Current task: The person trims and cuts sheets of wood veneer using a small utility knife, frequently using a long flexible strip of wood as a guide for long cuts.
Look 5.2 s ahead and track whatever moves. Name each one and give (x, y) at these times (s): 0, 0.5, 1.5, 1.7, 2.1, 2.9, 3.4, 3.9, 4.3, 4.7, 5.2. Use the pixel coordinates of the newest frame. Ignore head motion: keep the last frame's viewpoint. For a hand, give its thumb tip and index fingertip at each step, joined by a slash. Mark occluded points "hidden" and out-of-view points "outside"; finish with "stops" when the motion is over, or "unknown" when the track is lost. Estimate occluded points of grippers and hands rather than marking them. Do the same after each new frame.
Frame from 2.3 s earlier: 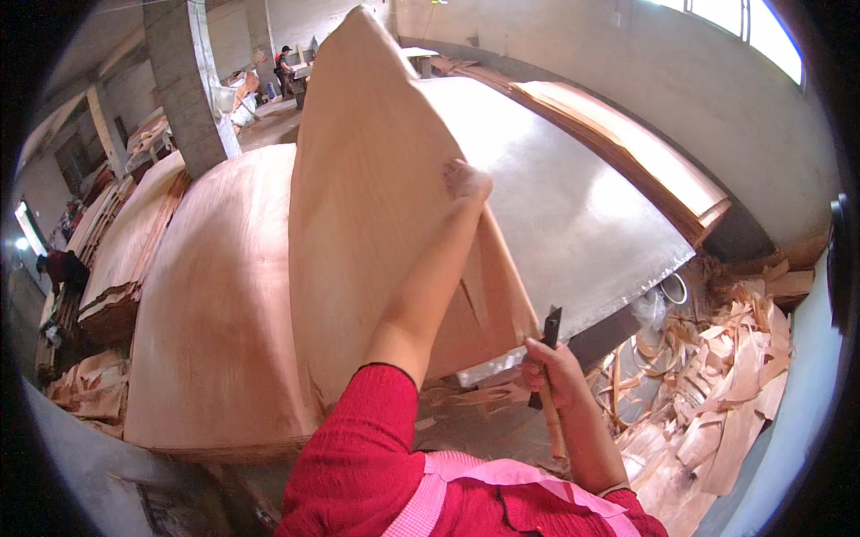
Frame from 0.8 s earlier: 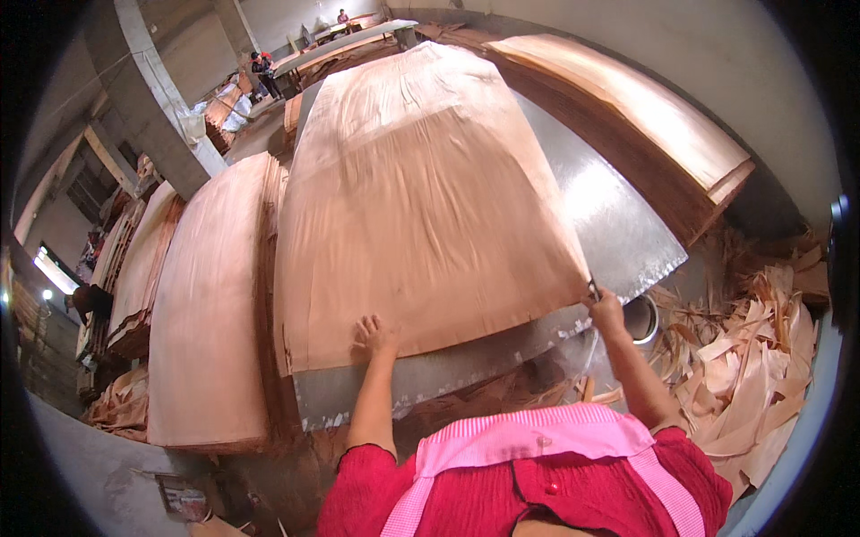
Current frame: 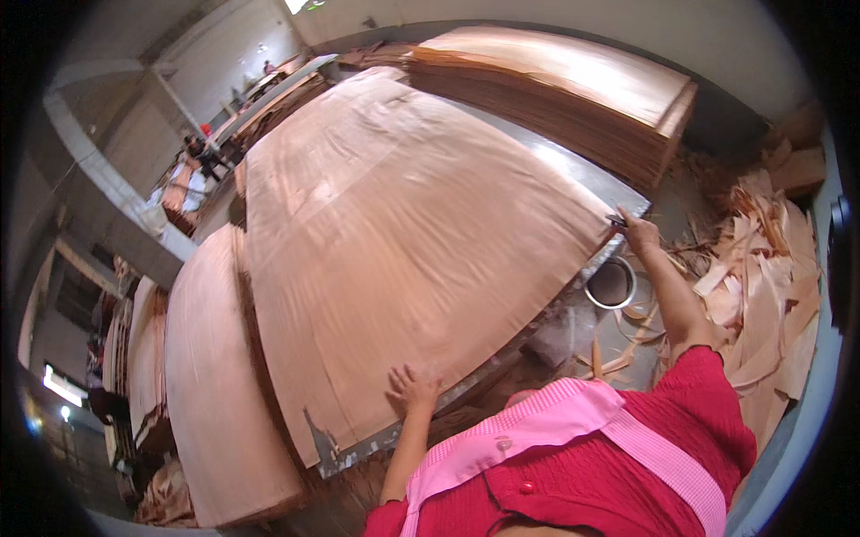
large wood veneer sheet: (392, 222) (449, 196) (432, 206) (452, 206) (450, 226) (414, 258) (414, 258) (424, 269) (419, 301) stops
black utility knife: (621, 223) (662, 200) (722, 253) (667, 245) (603, 243) (538, 259) (654, 244) (637, 221) (486, 276) (346, 306) (354, 287)
long bamboo stick: hidden hidden (612, 125) (573, 148) (504, 191) (457, 215) (468, 225) stops
white tape strip: hidden hidden hidden hidden hidden hidden hidden hidden hidden (345, 321) (355, 294)
left hand: (441, 376)/(407, 364) (436, 389)/(394, 372) (472, 376)/(447, 353) (471, 375)/(464, 359) (494, 352)/(491, 344) (383, 405)/(369, 391) (370, 411)/(356, 399) (365, 407)/(352, 396) (349, 334)/(329, 330) (345, 328)/(329, 321) (354, 336)/(345, 323)
right hand: (621, 230)/(621, 208) (664, 206)/(664, 199) (717, 252)/(718, 247) (662, 247)/(666, 248) (593, 254)/(595, 255) (532, 264)/(534, 249) (643, 251)/(643, 254) (638, 229)/(643, 228) (480, 293)/(469, 288) (343, 320)/(350, 320) (358, 295)/(364, 297)

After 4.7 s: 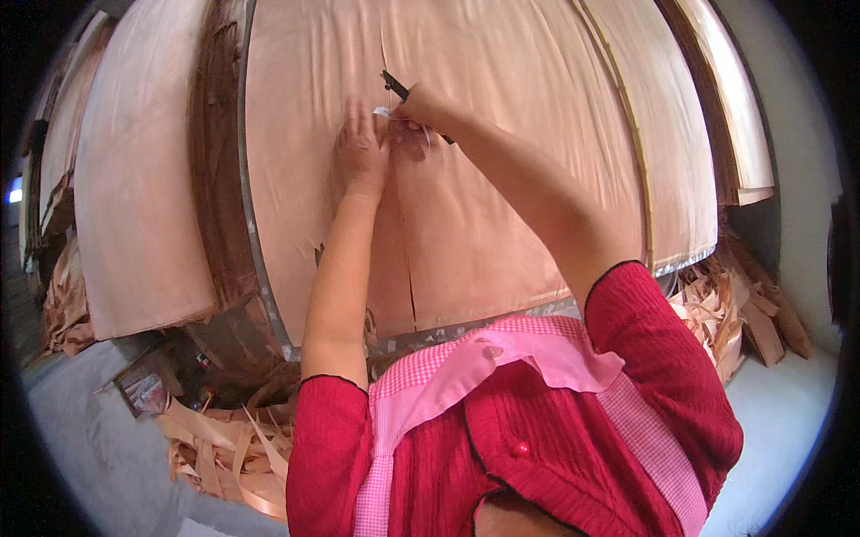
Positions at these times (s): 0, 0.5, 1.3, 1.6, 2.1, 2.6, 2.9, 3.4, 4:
black utility knife: (407, 95) (438, 76) (425, 201) (439, 202) (423, 278) (423, 262) (421, 259) (466, 301) (450, 276)
white tape strip: (392, 115) (433, 87) (397, 209) (411, 207) (406, 305) (409, 286) (416, 294) (432, 311) (413, 278)
left hand: (388, 128)/(365, 104) (398, 148)/(392, 119) (385, 230)/(384, 205) (394, 226)/(403, 202) (410, 321)/(390, 299) (405, 305)/(399, 287) (408, 305)/(403, 286) (402, 314)/(385, 289) (405, 316)/(407, 304)
right hand: (390, 113)/(402, 118) (441, 92)/(443, 97) (402, 200)/(407, 212) (414, 208)/(418, 211) (418, 299)/(424, 295) (417, 282)/(426, 284) (415, 279)/(422, 281) (444, 306)/(436, 307) (428, 278)/(423, 279)

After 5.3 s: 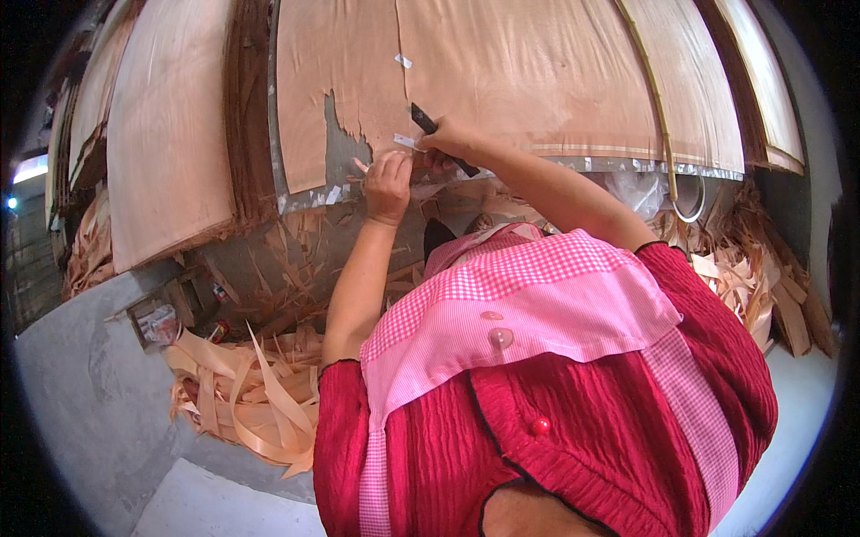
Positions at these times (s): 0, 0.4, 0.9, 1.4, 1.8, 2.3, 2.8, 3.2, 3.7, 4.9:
black utility knife: (435, 132) (433, 132) (439, 135) (492, 157) (537, 178) (627, 200) (732, 270) (704, 213) (696, 223) (683, 187)
white tape strip: hidden hidden hidden hidden hidden hidden (713, 248) (736, 239) (691, 220) (611, 222)
left hand: (407, 165)/(408, 157) (404, 166)/(407, 157) (414, 162)/(413, 145) (365, 151)/(354, 132) (419, 111)/(399, 77) (550, 151)/(569, 141) (686, 236)/(683, 232) (686, 219)/(680, 215) (695, 210)/(692, 202) (482, 311)/(470, 314)
right hand: (417, 144)/(420, 151) (419, 147)/(423, 155) (424, 147)/(429, 154) (471, 163)/(471, 169) (531, 190)/(529, 186) (626, 202)/(632, 204) (735, 277)/(736, 265) (703, 225)/(699, 214) (695, 226)/(692, 225) (673, 189)/(674, 183)

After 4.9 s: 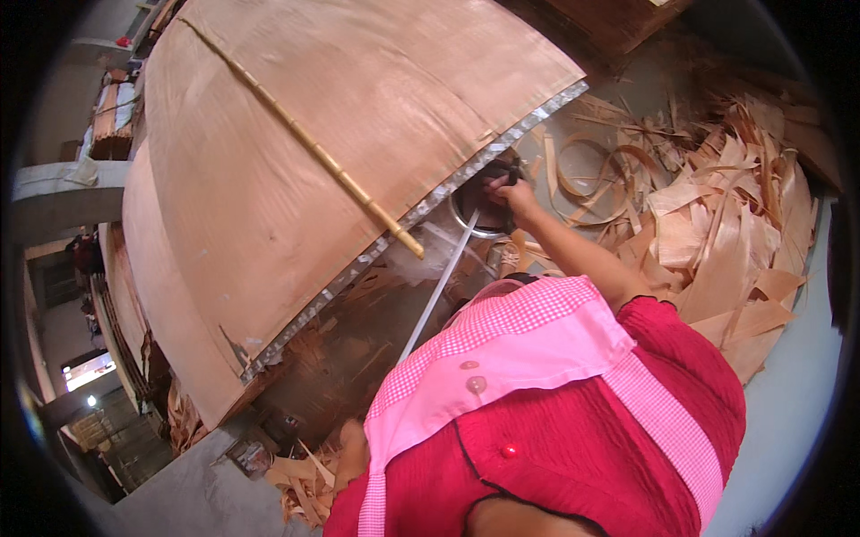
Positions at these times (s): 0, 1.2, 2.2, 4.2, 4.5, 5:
black utility knife: (511, 177) (471, 168) (487, 92) (304, 186) (350, 275) (420, 386)
white tape strip: (441, 285) (453, 183) (507, 167) hidden hidden hidden
left hand: (378, 402)/(374, 406) (373, 219)/(355, 218) (463, 132)/(449, 111) (549, 365)/(539, 367) (571, 388)/(569, 390) (634, 388)/(644, 397)
right hand: (496, 192)/(492, 186) (460, 188)/(467, 188) (471, 105)/(479, 112) (299, 193)/(280, 201) (323, 219)/(313, 218) (284, 273)/(278, 266)

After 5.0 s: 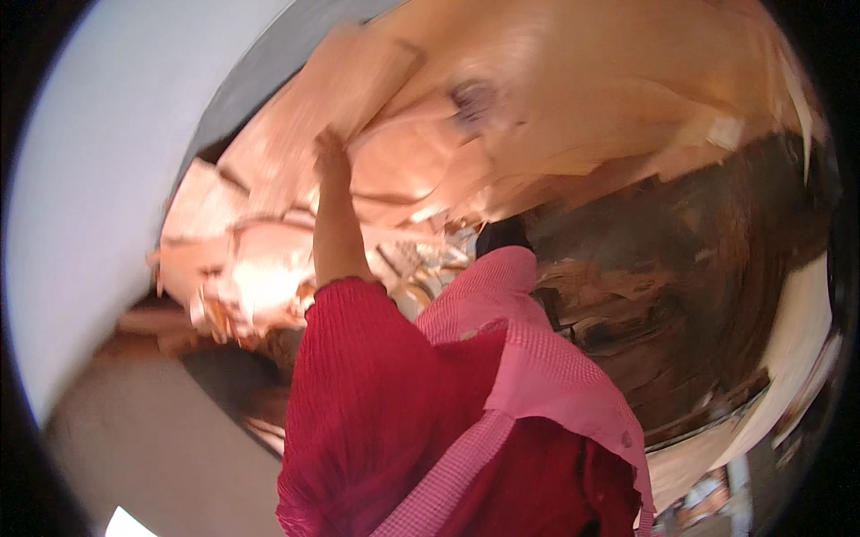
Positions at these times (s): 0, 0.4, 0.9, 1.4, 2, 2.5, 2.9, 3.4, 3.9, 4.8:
black utility knife: (635, 387) (657, 266) (517, 99) hidden hidden (678, 483) (702, 458) (672, 438) (688, 467) (691, 438)
long veneer offcut: (309, 121) (352, 124) (347, 126) outside (789, 378) (759, 477) (719, 484) (713, 447) (720, 460) (718, 437)
left hand: (345, 150)/(325, 135) (416, 114)/(417, 94) (346, 201)/(342, 231) (289, 138)/(282, 150) (691, 293)/(688, 280) unknown
right hand: (658, 449)/(661, 446) (649, 256)/(648, 228) (482, 72)/(482, 33) unknown

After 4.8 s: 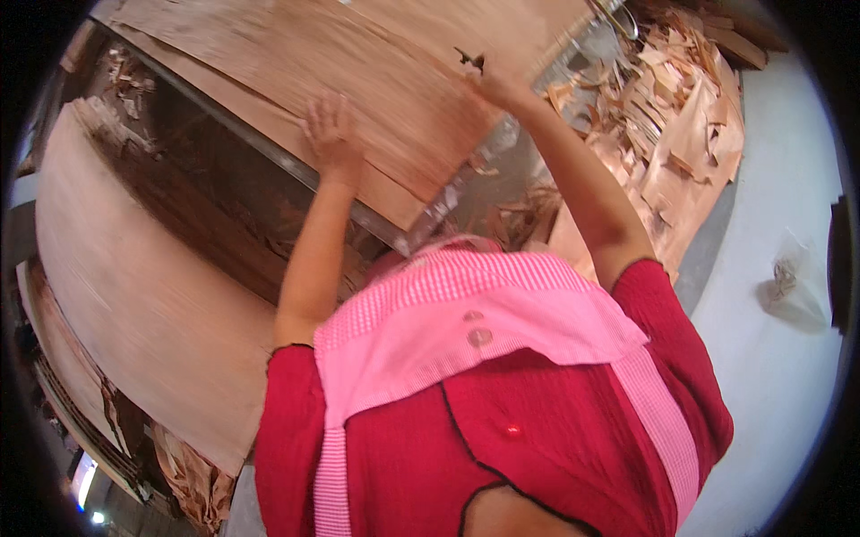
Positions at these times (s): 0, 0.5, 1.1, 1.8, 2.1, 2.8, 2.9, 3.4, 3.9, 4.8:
black utility knife: (474, 63) (330, 94) (392, 176) (326, 76) (321, 78) (396, 73) (394, 75) (554, 146) (409, 35) outside
long veneer offcut: (349, 74) (319, 54) (323, 54) (323, 54) (323, 54) (323, 54) (323, 54) (323, 54) (310, 46) outside
left hand: (349, 120)/(346, 95) (304, 76)/(306, 64) (345, 95)/(324, 59) (345, 95)/(291, 53) (343, 101)/(291, 55) (348, 97)/(327, 58) (363, 96)/(345, 55) (370, 104)/(357, 68) (375, 108)/(368, 99) (351, 125)/(342, 121)
right hand: (461, 77)/(467, 71) (344, 108)/(344, 96) (411, 200)/(400, 166) (342, 76)/(321, 71) (339, 87)/(327, 79) (409, 80)/(402, 73) (408, 80)/(404, 75) (549, 155)/(548, 128) (410, 53)/(424, 49) outside

